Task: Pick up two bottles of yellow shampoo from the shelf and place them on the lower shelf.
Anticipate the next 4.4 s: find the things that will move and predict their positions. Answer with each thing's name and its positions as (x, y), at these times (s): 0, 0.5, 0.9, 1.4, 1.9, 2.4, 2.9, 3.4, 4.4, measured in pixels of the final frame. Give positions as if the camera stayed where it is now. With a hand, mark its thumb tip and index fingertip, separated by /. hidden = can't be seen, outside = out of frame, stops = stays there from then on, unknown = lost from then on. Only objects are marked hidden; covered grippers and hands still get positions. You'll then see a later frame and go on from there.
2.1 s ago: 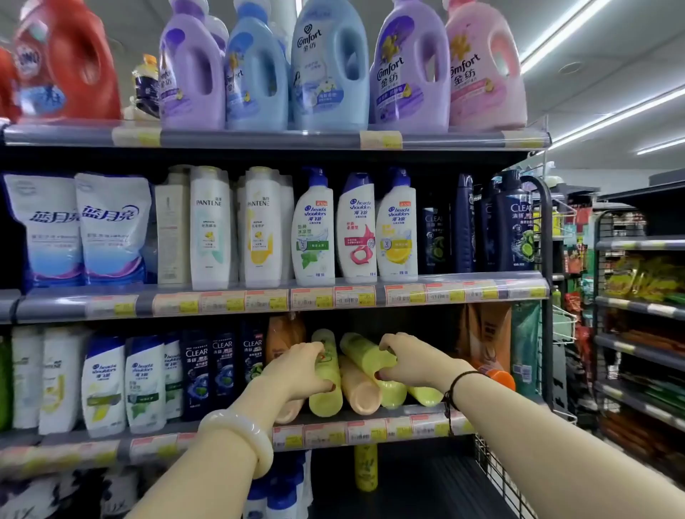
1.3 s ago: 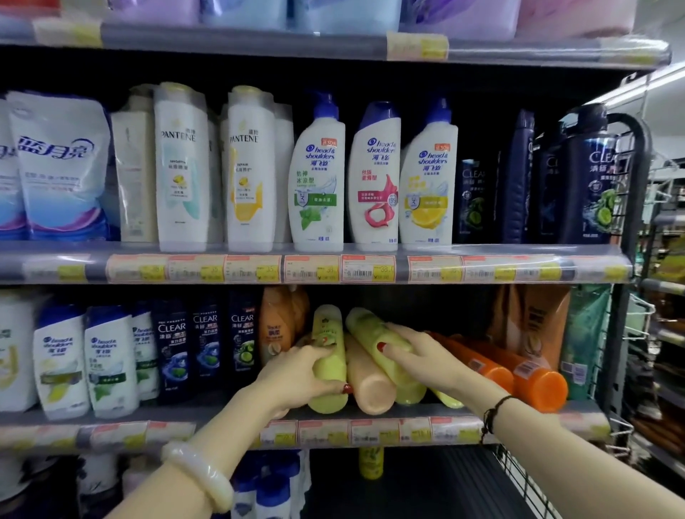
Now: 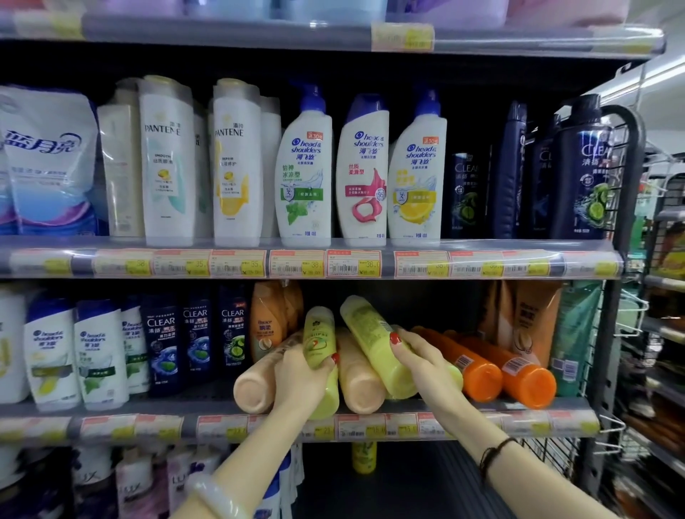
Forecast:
yellow shampoo bottle: (320, 360) (321, 363) (320, 361) (319, 357) (316, 353) (320, 357) (321, 371) (337, 390) (339, 500)
yellow shampoo bottle: (378, 346) (380, 348) (380, 347) (380, 349) (380, 354) (384, 358) (395, 375) (387, 394) (385, 503)
left hand: (333, 354)/(320, 352) (337, 356)/(315, 358) (335, 364)/(310, 353) (333, 367)/(312, 354) (332, 369)/(320, 356) (333, 374)/(320, 358) (334, 399)/(327, 367) (349, 424)/(339, 373) outside/(346, 480)
right hand: (389, 340)/(392, 326) (385, 348)/(395, 332) (390, 354)/(398, 334) (395, 341)/(393, 338) (387, 355)/(391, 350) (379, 349)/(399, 344) (403, 389)/(405, 384) (385, 446)/(379, 395) outside/(382, 487)

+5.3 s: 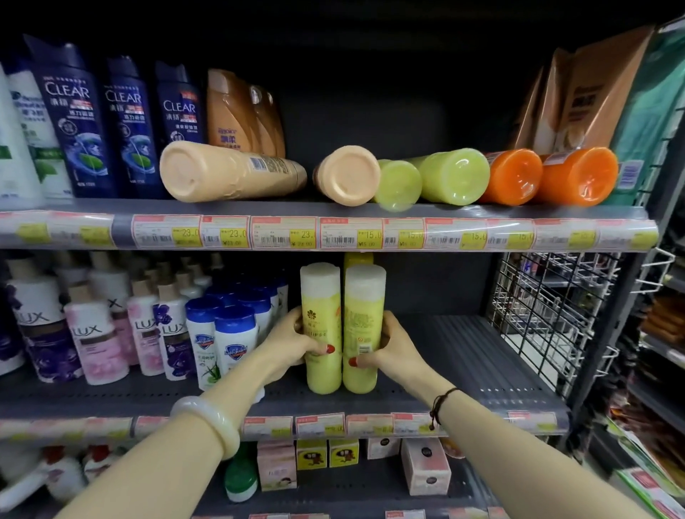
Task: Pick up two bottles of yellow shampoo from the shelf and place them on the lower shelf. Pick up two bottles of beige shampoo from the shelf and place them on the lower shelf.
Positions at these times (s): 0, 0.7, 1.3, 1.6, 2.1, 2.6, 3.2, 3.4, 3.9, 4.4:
beige shampoo bottle: (232, 174) (232, 174) (232, 174) (232, 174) (232, 174) (232, 174) (243, 167) (251, 168) (265, 167) (272, 154)
beige shampoo bottle: (344, 175) (344, 175) (344, 175) (344, 175) (344, 175) (344, 175) (326, 171) (319, 171) (320, 175) (330, 166)
left hand: (331, 354)/(322, 314) (329, 350)/(318, 315) (315, 360)/(313, 341) (314, 306)/(318, 290) (299, 171)/(309, 166) (243, 136)/(249, 130) (259, 160)/(263, 150) (271, 154)/(270, 150) (283, 147)/(274, 151) (283, 146)/(268, 134)
right hand: (353, 366)/(363, 322) (350, 357)/(360, 326) (363, 356)/(371, 348) (380, 302)/(383, 294) (369, 166)/(369, 171) (321, 129)/(350, 149) (301, 140)/(326, 162) (296, 145)/(317, 167) (296, 137)/(323, 164) (314, 146)/(346, 158)

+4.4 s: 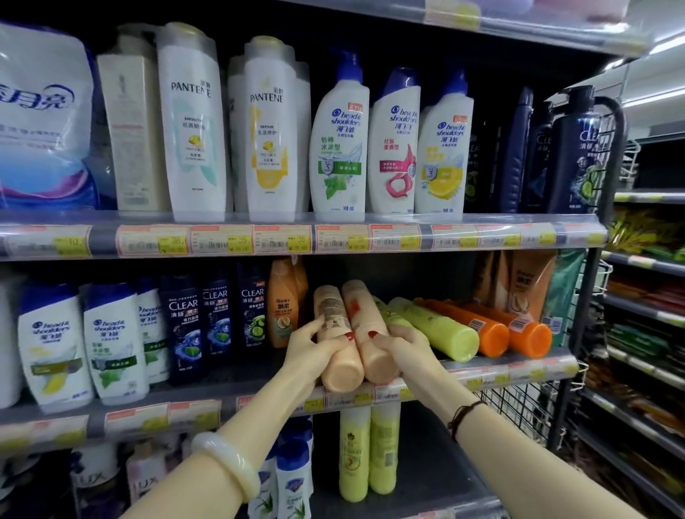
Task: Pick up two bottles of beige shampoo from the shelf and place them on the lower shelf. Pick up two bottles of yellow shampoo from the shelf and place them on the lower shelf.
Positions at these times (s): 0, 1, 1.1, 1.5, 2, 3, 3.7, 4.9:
beige shampoo bottle: (337, 338) (359, 346) (359, 352) (373, 385) (411, 453) (430, 433) (420, 428) (426, 436)
beige shampoo bottle: (369, 332) (399, 334) (400, 340) (420, 372) (457, 445) (455, 427) (443, 422) (452, 432)
left hand: (350, 339)/(324, 312) (369, 358)/(361, 331) (370, 364)/(363, 337) (383, 407)/(372, 359) (423, 488)/(412, 423) (444, 455)/(423, 416) (431, 443)/(414, 414) (440, 446)/(430, 437)
right hand: (369, 334)/(381, 326) (395, 367)/(395, 334) (395, 379)/(395, 339) (411, 418)/(416, 362) (454, 500)/(445, 432) (461, 467)/(449, 420) (446, 455)/(441, 417) (460, 449)/(450, 431)

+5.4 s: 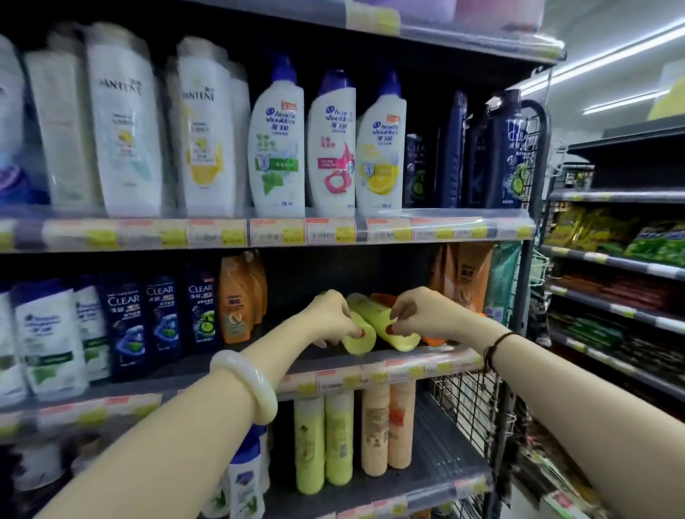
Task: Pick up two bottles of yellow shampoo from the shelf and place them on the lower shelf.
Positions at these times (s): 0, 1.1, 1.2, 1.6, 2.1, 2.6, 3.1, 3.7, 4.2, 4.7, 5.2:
yellow shampoo bottle: (351, 329) (343, 323) (343, 323) (342, 326) (341, 324) (342, 331) (343, 322) (338, 322) (320, 378) (316, 453) (316, 452)
yellow shampoo bottle: (383, 321) (379, 322) (378, 322) (377, 327) (377, 327) (376, 329) (377, 320) (378, 323) (363, 375) (356, 446) (351, 447)
left hand: (365, 331)/(353, 324) (366, 311)/(348, 313) (366, 314)/(346, 313) (360, 327)/(340, 321) (358, 320)/(340, 318) (357, 318)/(338, 323) (355, 322)/(342, 318) (349, 335)/(340, 316) (329, 406)/(316, 352) (330, 492)/(315, 434) (330, 486)/(312, 437)
right hand: (387, 330)/(389, 319) (379, 309)/(397, 321) (377, 310)/(393, 319) (375, 320)/(388, 311) (369, 320)/(376, 300) (369, 315)/(379, 311) (371, 319)/(385, 312) (377, 344)/(370, 316) (364, 406)/(353, 357) (358, 494)/(351, 434) (347, 485)/(348, 434)

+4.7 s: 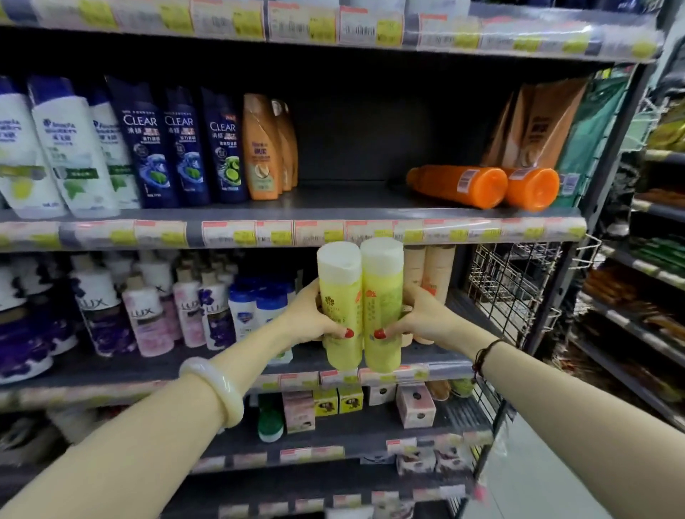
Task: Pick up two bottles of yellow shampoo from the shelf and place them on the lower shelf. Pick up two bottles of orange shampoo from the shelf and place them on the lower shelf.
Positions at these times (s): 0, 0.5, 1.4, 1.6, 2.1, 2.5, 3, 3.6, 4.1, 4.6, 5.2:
yellow shampoo bottle: (382, 305) (377, 312) (369, 310) stops
orange shampoo bottle: (524, 186) (524, 186) (524, 186) (524, 186) (524, 186) (524, 186) (524, 186) (515, 186) (508, 191) (500, 195) (501, 186)
left hand: (353, 333)/(341, 288) (353, 337)/(339, 297) (344, 332)/(333, 295) (344, 330)/(329, 301) (341, 329)/(329, 317) (379, 242)/(370, 238) (451, 167)/(435, 162) (485, 165)/(448, 169) (480, 174)/(449, 177) (474, 167)/(438, 182) (472, 168)/(441, 172)
right hand: (381, 341)/(378, 294) (371, 341)/(375, 299) (360, 334)/(371, 299) (356, 334)/(371, 306) (383, 328)/(388, 320) (400, 258)/(393, 248) (493, 154)/(487, 152) (516, 164)/(518, 169) (504, 172)/(511, 174) (489, 169)/(502, 179) (501, 177)/(509, 170)

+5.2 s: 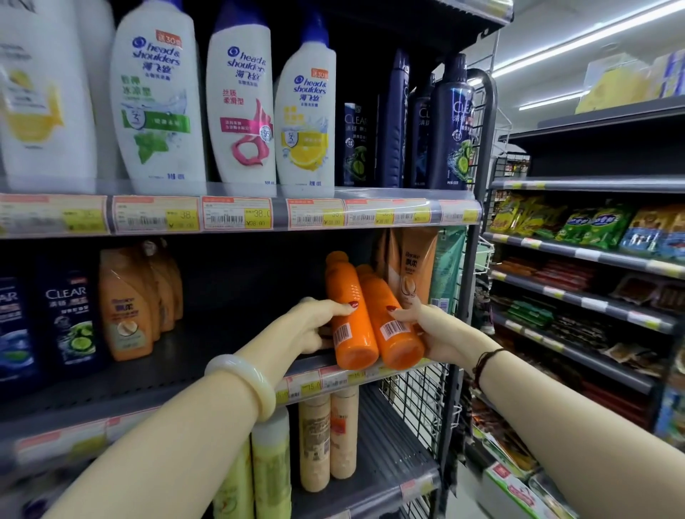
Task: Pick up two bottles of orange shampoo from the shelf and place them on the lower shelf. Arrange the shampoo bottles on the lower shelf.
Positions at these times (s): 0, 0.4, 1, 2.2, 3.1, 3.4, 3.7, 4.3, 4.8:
orange shampoo bottle: (349, 311) (344, 309) (330, 355) (385, 438) (384, 425) stops
orange shampoo bottle: (389, 318) (387, 317) (378, 361) (421, 432) (415, 420) stops
left hand: (359, 312)/(334, 305) (350, 326)/(338, 304) (340, 366)/(324, 327) (398, 458)/(374, 410) (395, 432)/(371, 405) (400, 434)/(372, 417) (384, 441)/(361, 429) (343, 466)/(317, 442) (347, 453)/(307, 420)
right hand: (386, 317)/(394, 301) (390, 344)/(384, 328) (375, 374)/(363, 339) (420, 454)/(404, 409) (410, 437)/(400, 405) (411, 438)/(400, 407) (415, 448)/(411, 433) (359, 472)/(362, 433) (350, 481)/(357, 424)

